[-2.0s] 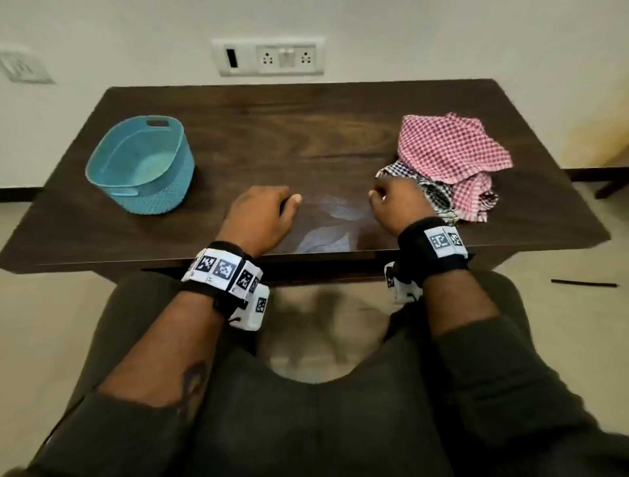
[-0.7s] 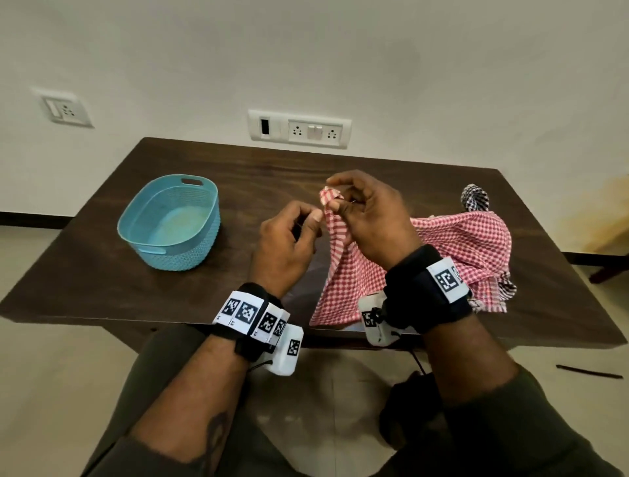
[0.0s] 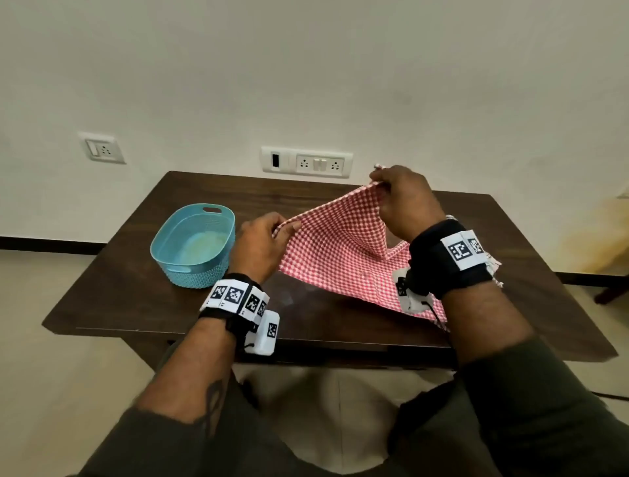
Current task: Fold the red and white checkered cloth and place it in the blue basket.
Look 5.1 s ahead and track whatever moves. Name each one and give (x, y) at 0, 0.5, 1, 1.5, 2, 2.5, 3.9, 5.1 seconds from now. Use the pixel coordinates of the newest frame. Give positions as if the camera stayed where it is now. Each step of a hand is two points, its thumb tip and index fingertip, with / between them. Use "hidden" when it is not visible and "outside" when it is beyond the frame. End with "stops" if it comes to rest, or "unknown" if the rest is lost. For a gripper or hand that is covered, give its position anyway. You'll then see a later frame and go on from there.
red and white checkered cloth: (349, 251) (330, 215) (357, 98) (326, 267) (323, 298) (319, 275) (317, 265) (321, 295)
left hand: (298, 222)/(291, 231) (282, 126)/(282, 130) (274, 13)/(287, 13) (264, 289)/(260, 294) (268, 277)/(262, 284) (274, 235)/(271, 236) (312, 276)/(308, 256) (267, 350)/(278, 310)
right hand: (381, 189)/(371, 178) (405, 135)/(400, 136) (448, 19)/(435, 20) (386, 298)/(385, 297) (388, 284)/(384, 284) (362, 240)/(358, 243) (313, 275)/(320, 256) (367, 345)/(360, 311)

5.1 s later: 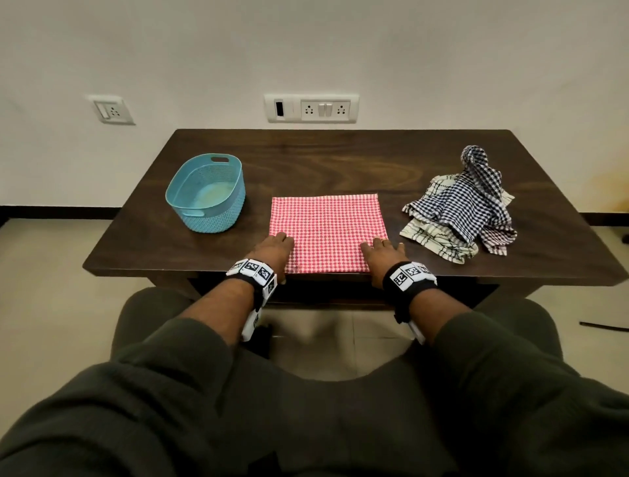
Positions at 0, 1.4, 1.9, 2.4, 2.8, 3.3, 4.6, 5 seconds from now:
left hand: (280, 283)/(288, 249) (320, 236)/(322, 219) (295, 241)/(288, 217) (313, 226)/(316, 212) (295, 274)/(311, 237) (309, 220)/(304, 235) (309, 203)/(309, 194) (314, 229)/(312, 206)
right hand: (373, 277)/(366, 247) (330, 238)/(334, 215) (347, 248)/(362, 221) (351, 256)/(360, 252) (354, 295)/(327, 245) (336, 225)/(341, 222) (330, 213)/(332, 191) (321, 230)/(329, 210)

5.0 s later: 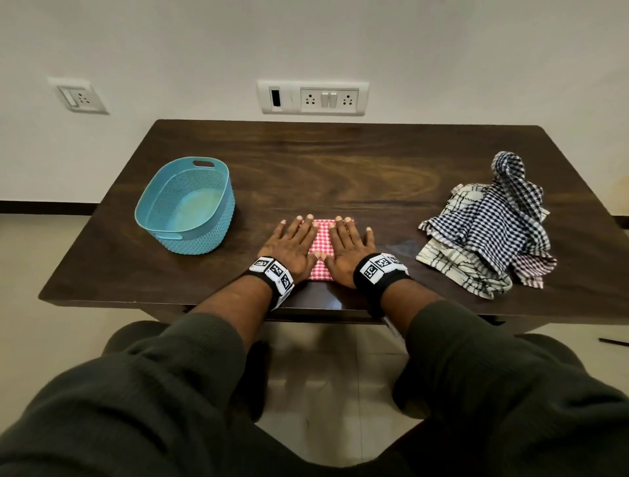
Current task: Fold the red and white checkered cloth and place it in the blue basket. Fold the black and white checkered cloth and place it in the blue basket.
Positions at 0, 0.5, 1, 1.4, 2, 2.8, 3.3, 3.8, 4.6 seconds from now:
red and white checkered cloth: (323, 248) (329, 248) (279, 193) (180, 177) (199, 208) (193, 205) stops
black and white checkered cloth: (496, 216) (496, 216) (496, 216) (496, 216) (496, 216) (496, 216) (482, 196) (344, 196) (325, 234)
left hand: (315, 251)/(313, 222) (313, 242)/(296, 236) (270, 165)/(273, 176) (168, 169)/(149, 166) (180, 187)/(171, 183) (375, 268)/(360, 244) (376, 276)/(366, 240) (317, 220)/(316, 213) (302, 220)/(300, 234)
right hand: (323, 252)/(333, 225) (346, 237)/(354, 231) (303, 194)/(298, 191) (204, 160)/(202, 163) (205, 176)/(209, 174) (451, 207)/(458, 197) (551, 143)/(547, 144) (391, 163)/(387, 161) (318, 247)/(319, 229)

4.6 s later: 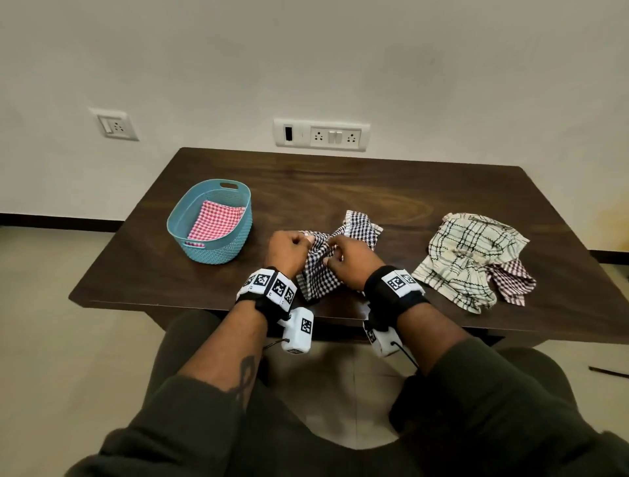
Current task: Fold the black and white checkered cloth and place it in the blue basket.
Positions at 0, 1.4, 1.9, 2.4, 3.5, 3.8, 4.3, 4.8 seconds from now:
black and white checkered cloth: (329, 253) (354, 229) (342, 212) (346, 227) (346, 168) (360, 7) (339, 195) (336, 271)
left hand: (312, 236)/(310, 249) (320, 185)/(319, 183) (319, 166)/(309, 136) (330, 230)/(331, 203) (297, 90)/(292, 98) outside (285, 207)/(288, 209) (278, 285)/(274, 293)
right hand: (326, 260)/(326, 245) (401, 203)/(390, 203) (376, 190)/(377, 196) (387, 170)/(375, 166) (416, 102)/(413, 100) outside (407, 208)/(393, 205) (405, 286)/(401, 285)

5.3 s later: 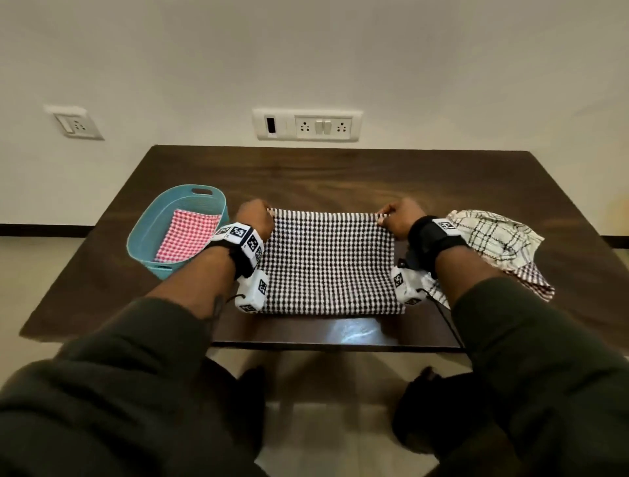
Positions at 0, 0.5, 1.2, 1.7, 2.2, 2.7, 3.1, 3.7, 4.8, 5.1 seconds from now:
black and white checkered cloth: (326, 262) (325, 262) (326, 262) (326, 262) (326, 262) (326, 262) (326, 275) (328, 294) stops
left hand: (268, 213)/(269, 217) (270, 217)/(268, 222) (315, 220)/(316, 202) (308, 241)/(295, 217) (290, 269)/(280, 242) (298, 302)/(284, 272) (280, 359)/(285, 285) (271, 284)/(266, 289) (314, 287)/(312, 261) (304, 304)/(288, 271)
right hand: (378, 220)/(377, 223) (379, 218)/(377, 221) (343, 222)/(347, 202) (338, 246)/(367, 220) (351, 266)/(377, 238) (351, 304)/(377, 273) (345, 353)/(358, 293) (378, 284)/(380, 284) (324, 292)/(328, 262) (347, 301)/(369, 265)

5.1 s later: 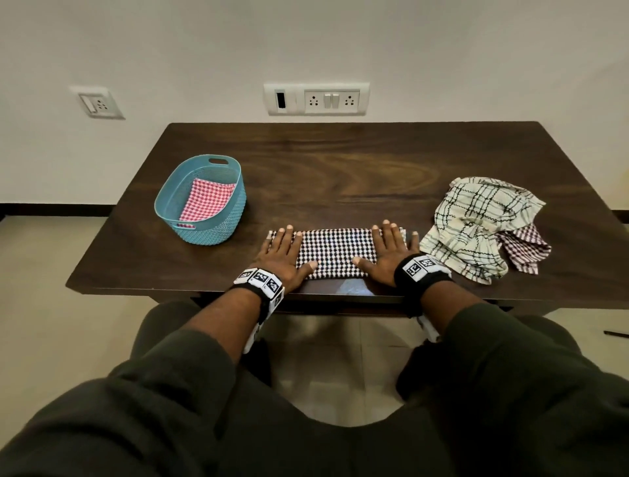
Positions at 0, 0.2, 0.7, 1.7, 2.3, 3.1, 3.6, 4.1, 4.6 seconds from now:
black and white checkered cloth: (336, 253) (336, 253) (337, 241) (342, 242) (340, 231) (340, 232) (340, 232) (347, 238) (275, 187)
left hand: (314, 261)/(299, 232) (314, 257)/(300, 229) (330, 238)/(328, 218) (331, 279)/(335, 266) (325, 210)/(319, 211) (338, 228)/(340, 207) (338, 232)/(323, 207) (336, 231)/(325, 225) (267, 166)/(269, 177)
right hand: (353, 258)/(374, 228) (357, 253)/(375, 226) (363, 266)/(367, 257) (356, 266)/(352, 264) (355, 225)/(359, 231) (340, 229)/(346, 208) (337, 234)/(365, 209) (360, 235)/(366, 236) (299, 185)/(294, 179)

